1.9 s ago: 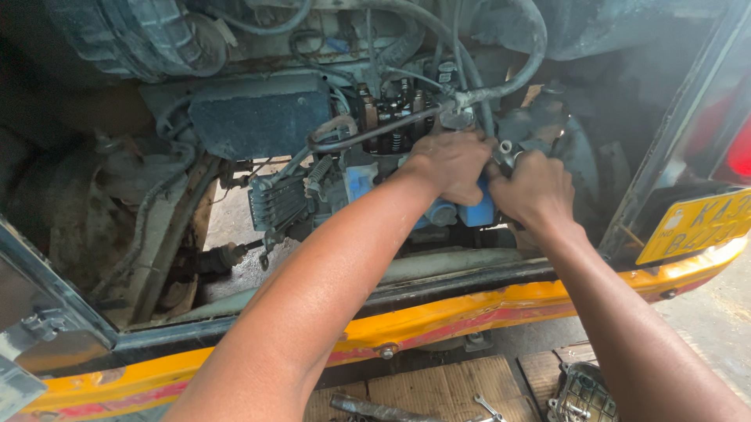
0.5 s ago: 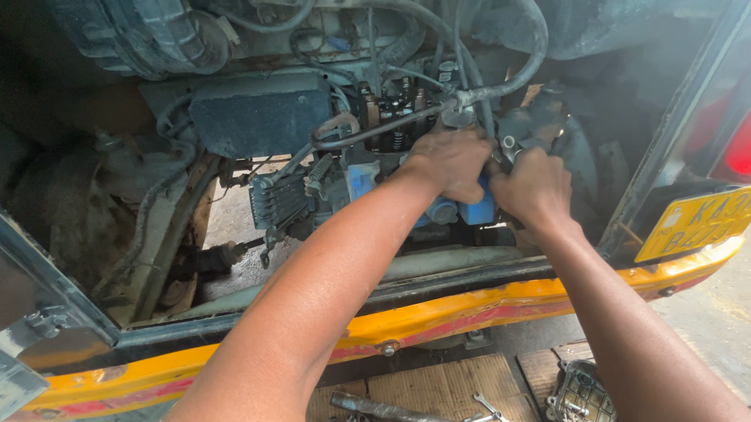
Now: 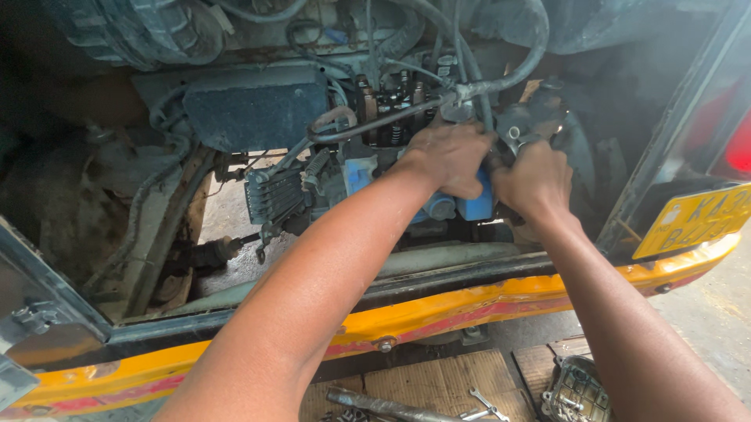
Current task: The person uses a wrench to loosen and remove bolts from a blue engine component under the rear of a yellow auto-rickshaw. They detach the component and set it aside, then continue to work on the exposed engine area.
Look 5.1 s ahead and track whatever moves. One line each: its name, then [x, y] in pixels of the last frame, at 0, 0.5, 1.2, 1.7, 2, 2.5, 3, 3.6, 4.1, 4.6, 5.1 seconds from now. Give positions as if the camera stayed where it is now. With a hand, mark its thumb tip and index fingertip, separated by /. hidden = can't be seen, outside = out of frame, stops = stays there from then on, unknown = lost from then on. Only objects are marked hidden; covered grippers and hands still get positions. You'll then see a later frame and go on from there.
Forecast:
silver ring spanner: [519, 144] [517, 147] [547, 154] [606, 164] [684, 231] [694, 309] [671, 277] [586, 232] [560, 233] [563, 227] hidden
metal socket wrench: hidden hidden [510, 157] [558, 160] [674, 182] [674, 278] [631, 286] hidden hidden [487, 179] hidden
left hand: [469, 185]/[489, 141] [467, 188]/[486, 145] [472, 175]/[491, 151] [490, 185]/[522, 148] [533, 228]/[574, 204] [592, 330]/[623, 328] [594, 359]/[619, 342] [418, 178]/[372, 152] [371, 191]/[356, 193] [363, 192]/[342, 199] [395, 211]/[369, 201]
right hand: [491, 161]/[511, 161] [497, 170]/[512, 166] [508, 159]/[524, 164] [574, 157]/[575, 163] [693, 181]/[699, 195] [689, 275]/[685, 274] [631, 282]/[628, 278] [568, 175]/[574, 179] [462, 209]/[503, 202] [456, 211]/[496, 201] [493, 182]/[490, 195]

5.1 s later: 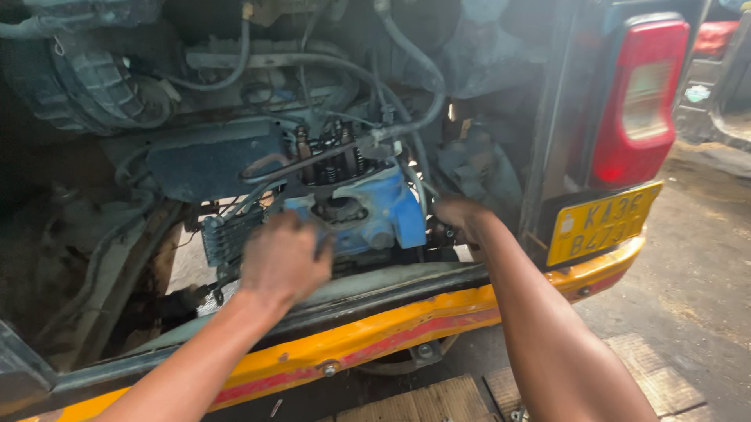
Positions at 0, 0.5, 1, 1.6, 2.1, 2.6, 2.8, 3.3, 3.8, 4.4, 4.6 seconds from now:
silver ring spanner: hidden hidden hidden [479, 243] [445, 176] [394, 231] [403, 217] [405, 226] [409, 233] stops
metal socket wrench: hidden hidden hidden hidden [433, 146] [441, 230] [445, 223] [453, 207] stops
left hand: [333, 242]/[311, 235] [393, 252]/[386, 242] [399, 258]/[393, 252] [400, 255]/[392, 249] [449, 203]/[445, 205] [380, 243]/[370, 236] [389, 239]/[381, 231] [398, 239]/[380, 237] [401, 243]/[386, 240] stops
right hand: [430, 212]/[429, 223] [422, 227]/[430, 227] [421, 224]/[427, 224] [434, 215]/[431, 227] [451, 116]/[442, 131] [440, 222]/[438, 228] [434, 230]/[433, 233] [426, 237]/[421, 229] [422, 226]/[419, 213] [415, 235]/[408, 224] [413, 234]/[406, 222]

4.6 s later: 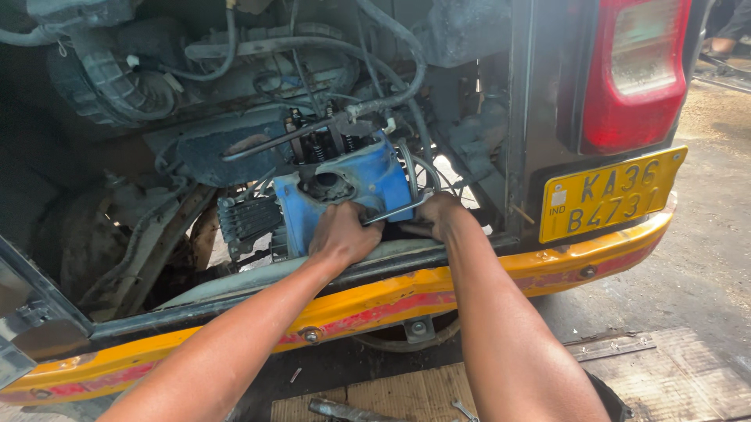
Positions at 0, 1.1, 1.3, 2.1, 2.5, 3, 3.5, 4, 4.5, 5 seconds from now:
silver ring spanner: [390, 213] [393, 219] [395, 221] [424, 171] [439, 171] [450, 214] stops
left hand: [380, 221]/[369, 220] [376, 228]/[373, 220] [374, 231]/[371, 221] [409, 194]/[415, 194] [402, 215]/[404, 207] [404, 233]/[419, 201] [402, 223]/[414, 213] stops
right hand: [412, 213]/[407, 201] [413, 210]/[404, 202] [417, 209]/[406, 200] [426, 181]/[417, 175] [465, 133]/[452, 138] [485, 179]/[473, 184] [482, 176]/[469, 182] [490, 177]/[474, 182] [495, 174]/[477, 178] [499, 172]/[479, 175]

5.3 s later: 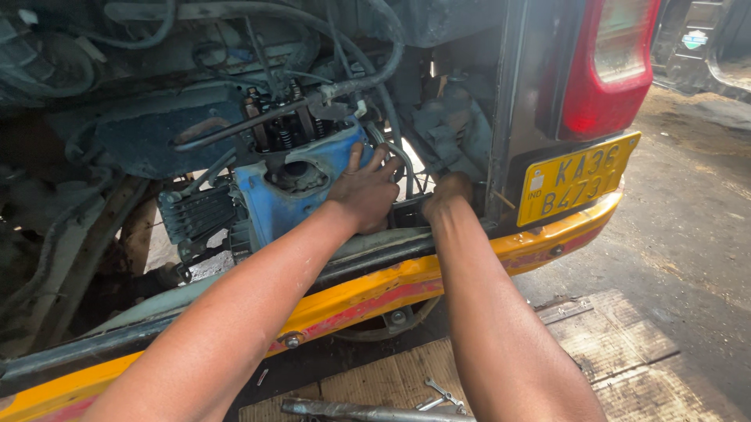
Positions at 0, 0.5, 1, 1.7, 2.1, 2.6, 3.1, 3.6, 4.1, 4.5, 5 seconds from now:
silver ring spanner: [412, 200] [420, 189] [429, 160] [413, 116] [427, 155] [432, 185] [421, 198] [420, 210] [417, 223] [412, 220] [408, 219]
left hand: [376, 218]/[383, 204] [376, 212]/[392, 189] [379, 206]/[400, 170] [378, 209]/[387, 152] [384, 211]/[403, 169] [379, 209]/[393, 203] [389, 207]/[387, 203] [392, 210]/[388, 205] [390, 206]/[388, 201] [388, 203]/[386, 195] [397, 201]/[403, 173]
right hand: [461, 161]/[439, 164] [466, 154]/[442, 152] [440, 132]/[444, 126] [388, 119]/[409, 115] [430, 128]/[434, 120] [449, 145]/[443, 147] [467, 162]/[461, 155] [423, 175]/[412, 174] [400, 195]/[394, 194] [399, 200]/[390, 185] [389, 193]/[389, 195]

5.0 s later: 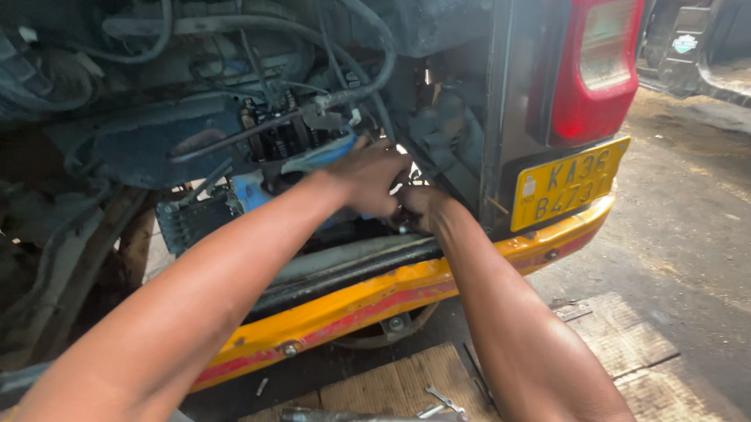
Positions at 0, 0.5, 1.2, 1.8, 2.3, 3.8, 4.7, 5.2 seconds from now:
left hand: [390, 207]/[395, 179] [426, 175]/[419, 163] [424, 175]/[414, 169] [363, 225]/[394, 183] [372, 213]/[396, 205] [379, 227]/[385, 208] [381, 223]/[393, 199] [385, 209]/[393, 197]
right hand: [383, 199]/[383, 201] [391, 206]/[389, 198] [385, 202]/[382, 200] [395, 202]/[393, 197] [398, 189]/[393, 194] [419, 175]/[412, 185] [416, 168]/[407, 175] [421, 176]/[400, 178]

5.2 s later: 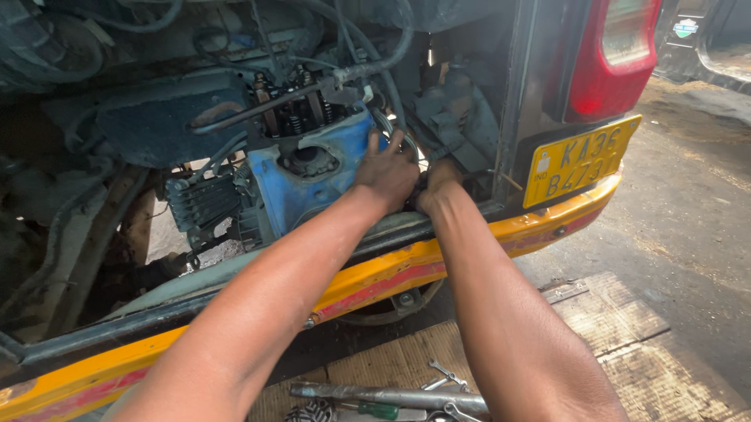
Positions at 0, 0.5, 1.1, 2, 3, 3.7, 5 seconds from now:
silver ring spanner: hidden hidden hidden hidden [429, 200] [441, 176] [404, 133]
left hand: [397, 186]/[405, 174] [398, 181]/[409, 166] [404, 181]/[411, 168] [397, 188]/[401, 181] [403, 191]/[404, 179] [422, 130]/[426, 137] [401, 149]/[401, 128]
right hand: [432, 154]/[410, 156] [432, 156]/[421, 156] [421, 152]/[401, 150] [412, 138]/[405, 151] [412, 179]/[415, 179] [410, 149]/[405, 154] [390, 191]/[379, 180]

